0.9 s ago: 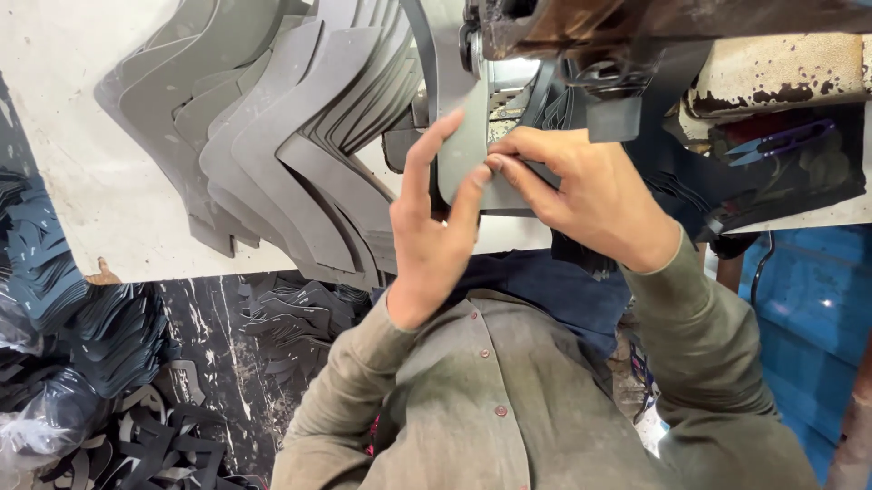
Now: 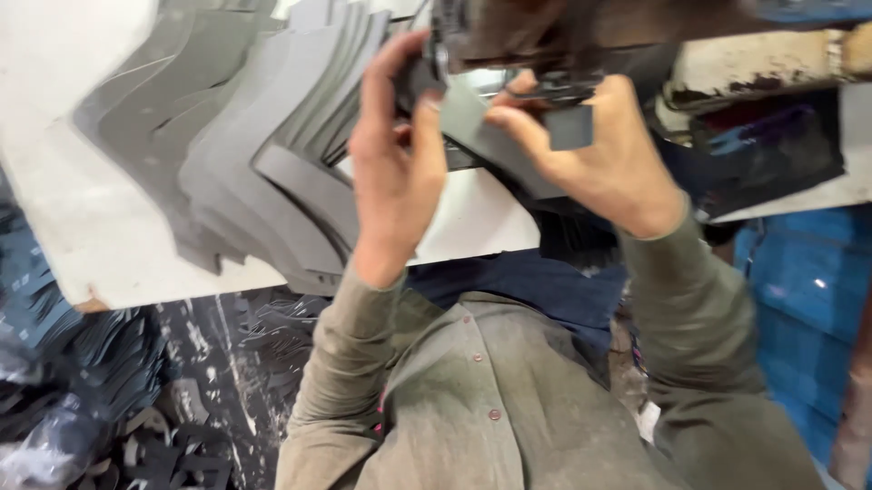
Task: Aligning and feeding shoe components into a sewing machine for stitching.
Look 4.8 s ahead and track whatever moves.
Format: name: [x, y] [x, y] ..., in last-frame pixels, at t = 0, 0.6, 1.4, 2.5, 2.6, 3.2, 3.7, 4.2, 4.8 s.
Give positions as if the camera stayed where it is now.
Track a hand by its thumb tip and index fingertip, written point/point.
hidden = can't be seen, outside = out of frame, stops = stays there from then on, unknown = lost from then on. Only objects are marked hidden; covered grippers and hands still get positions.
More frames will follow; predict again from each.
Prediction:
layered gray and black shoe panel: [471, 120] [434, 132] [435, 98] [362, 61] stops
gray curved shoe piece: [259, 143] [259, 143] [259, 143] [225, 137] [212, 131] [377, 205] [425, 257] [429, 250] [435, 257]
black curved shoe piece: [646, 116] [646, 116] [646, 116] [564, 161] [554, 168] [400, 261] [397, 301] [397, 285] [407, 286]
left hand: [430, 91]/[411, 46] [424, 93]/[414, 56] [425, 82]/[418, 54] [233, 166]/[186, 143] [201, 158]/[179, 151] [370, 236]/[378, 209] [415, 174]/[430, 131] [403, 190]/[419, 192] [412, 183]/[443, 157]
right hand: [490, 118]/[503, 108] [458, 143]/[451, 146] [464, 111]/[448, 114] [586, 175]/[594, 167] [572, 191]/[571, 183] [411, 254]/[406, 241] [460, 299]/[453, 290] [457, 296]/[455, 289] [469, 306]/[472, 299]

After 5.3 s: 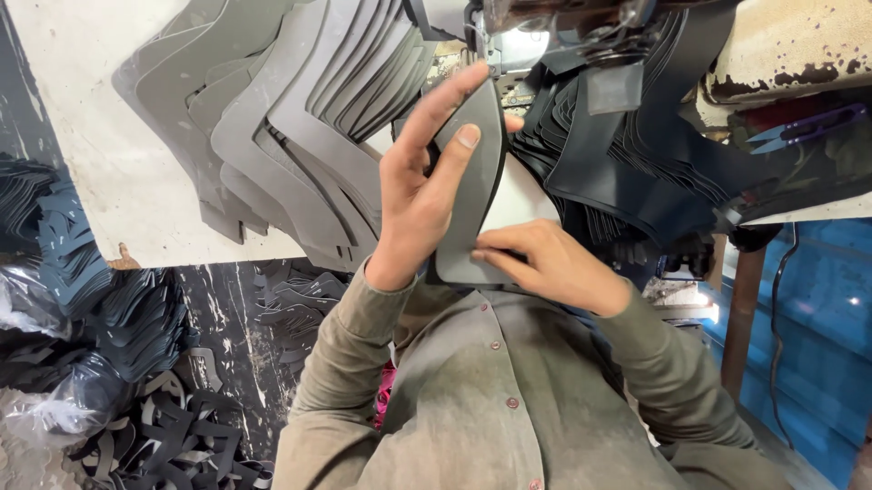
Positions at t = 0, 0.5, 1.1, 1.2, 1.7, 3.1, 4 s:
gray curved shoe piece: [466, 211] [440, 193] [448, 182] [448, 183] [447, 183] [465, 164] [482, 108]
black curved shoe piece: [492, 191] [472, 173] [478, 164] [422, 176] [422, 177] [433, 137] [450, 139]
left hand: [473, 131]/[480, 82] [464, 99]/[469, 68] [462, 114]/[462, 41] [445, 117]/[454, 43] [432, 115]/[448, 58] [470, 121]/[454, 64] [481, 126]/[458, 74]
right hand: [481, 262]/[477, 252] [445, 247]/[440, 244] [468, 231]/[467, 229] [469, 234]/[467, 234] [467, 238]/[464, 234] [491, 203]/[484, 196] [537, 107]/[555, 92]

